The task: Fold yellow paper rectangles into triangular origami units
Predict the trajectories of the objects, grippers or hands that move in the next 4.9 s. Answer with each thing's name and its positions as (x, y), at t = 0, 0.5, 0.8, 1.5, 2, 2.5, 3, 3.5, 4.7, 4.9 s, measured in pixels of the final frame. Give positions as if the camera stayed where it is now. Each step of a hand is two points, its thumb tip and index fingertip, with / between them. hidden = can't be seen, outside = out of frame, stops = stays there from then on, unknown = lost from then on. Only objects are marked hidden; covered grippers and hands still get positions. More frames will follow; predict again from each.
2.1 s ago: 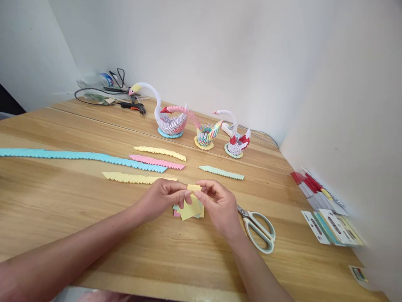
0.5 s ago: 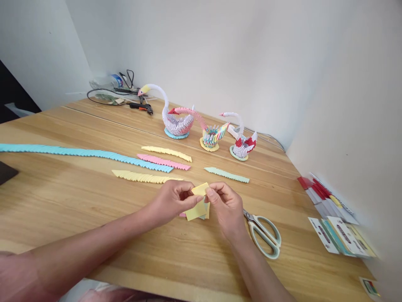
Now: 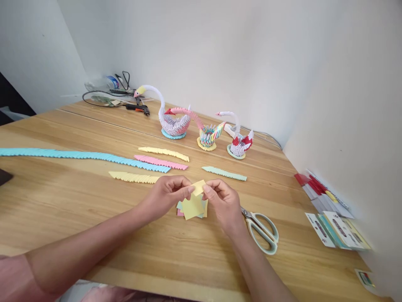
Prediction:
right hand: (204, 186)/(203, 187) (204, 187)/(201, 175) (202, 187)/(200, 175) (201, 187)/(200, 177) (200, 190)/(198, 178) (199, 189)/(195, 182) (203, 186)/(200, 178) (202, 186)/(200, 178) (199, 187)/(196, 179) (199, 188)/(200, 174)

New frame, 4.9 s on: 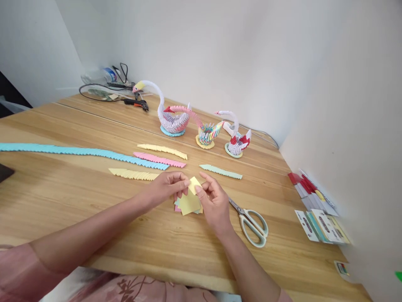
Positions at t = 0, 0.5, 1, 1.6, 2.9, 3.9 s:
small folded yellow paper: (194, 185) (201, 182) (201, 184) (203, 185) (199, 184) (196, 175)
left hand: (193, 181)/(188, 190) (199, 173)/(203, 172) (197, 184)/(203, 178) (199, 186)/(199, 182) (195, 174)/(198, 175) (198, 179)/(197, 188)
right hand: (197, 186)/(198, 173) (205, 182)/(206, 167) (205, 183)/(205, 167) (215, 178)/(208, 166) (210, 186)/(201, 186) (206, 185)/(201, 184)

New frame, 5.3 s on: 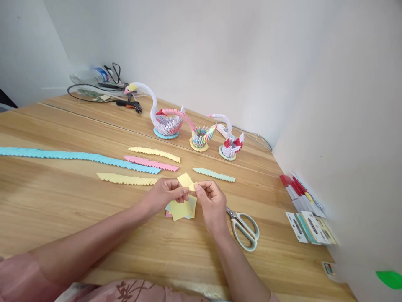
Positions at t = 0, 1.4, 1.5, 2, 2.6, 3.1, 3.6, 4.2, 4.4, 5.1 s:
small folded yellow paper: (187, 182) (185, 193) (184, 193) (185, 192) (188, 190) (187, 194) (193, 193) (192, 182) (193, 183) (197, 200)
left hand: (191, 190)/(186, 198) (186, 188)/(184, 193) (185, 187)/(183, 193) (187, 184)/(184, 191) (188, 183)/(184, 189) (190, 187)/(187, 192) (189, 189)/(185, 195) (190, 187)/(184, 194) (190, 190)/(184, 196) (193, 201)/(187, 206)
right hand: (196, 184)/(196, 187) (196, 187)/(192, 187) (197, 189)/(189, 188) (200, 190)/(187, 187) (199, 190)/(193, 176) (194, 188)/(192, 190) (202, 185)/(198, 184) (196, 184)/(194, 194) (194, 186)/(192, 191) (197, 185)/(197, 196)

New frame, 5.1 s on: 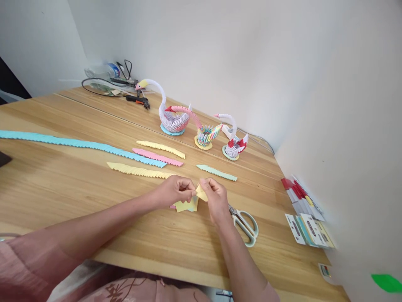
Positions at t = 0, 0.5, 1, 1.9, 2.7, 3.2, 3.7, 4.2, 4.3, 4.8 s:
small folded yellow paper: (201, 193) (197, 182) (191, 182) (190, 183) (189, 183) (189, 186) (190, 184) (192, 182) stops
left hand: (197, 194)/(191, 198) (195, 177)/(194, 184) (195, 179)/(187, 185) (195, 178)/(187, 186) (194, 179)/(184, 186) (195, 183)/(186, 190) (195, 186)/(187, 189) (195, 185)/(189, 190) (194, 184)/(187, 191) (194, 181)/(184, 190)
right hand: (201, 179)/(201, 190) (200, 183)/(200, 182) (202, 181)/(197, 175) (200, 182)/(197, 183) (201, 183)/(198, 183) (199, 188)/(194, 188) (198, 186)/(195, 188) (198, 185)/(198, 179) stops

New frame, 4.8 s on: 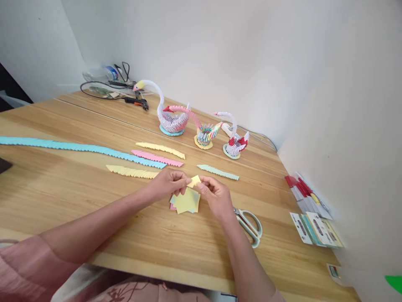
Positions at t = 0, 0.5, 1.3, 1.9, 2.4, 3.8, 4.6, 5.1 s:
left hand: (194, 182)/(185, 191) (195, 189)/(195, 192) (195, 189)/(191, 188) (194, 186)/(192, 192) (193, 186)/(188, 190) (194, 181)/(187, 187) (195, 186)/(187, 194) (194, 187)/(187, 193)
right hand: (197, 184)/(195, 179) (202, 181)/(204, 194) (203, 181)/(206, 196) (201, 182)/(204, 197) (200, 184)/(201, 198) (204, 180)/(199, 190) (200, 182)/(203, 193) (197, 183)/(199, 190)

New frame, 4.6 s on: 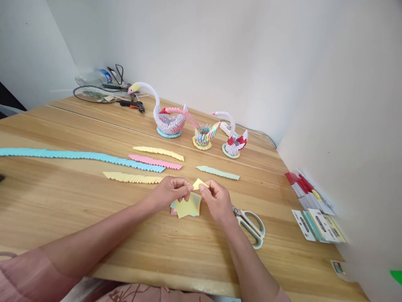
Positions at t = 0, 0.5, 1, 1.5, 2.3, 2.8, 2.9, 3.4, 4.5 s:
small folded yellow paper: (199, 185) (201, 186) (197, 194) (197, 184) (196, 187) (199, 186) (198, 185) (197, 184) (197, 187)
left hand: (195, 189)/(188, 198) (195, 191)/(187, 197) (197, 196)/(188, 202) (195, 187)/(186, 195) (194, 182)/(188, 192) (194, 187)/(190, 192) (194, 185)/(190, 190) (197, 183)/(191, 185) (197, 190)/(199, 182)
right hand: (200, 185)/(204, 196) (198, 187)/(200, 193) (198, 186)/(200, 195) (200, 185)/(200, 193) (203, 183)/(200, 196) (197, 187)/(198, 186) (198, 187)/(197, 182) (202, 185)/(197, 178) (200, 189)/(200, 180)

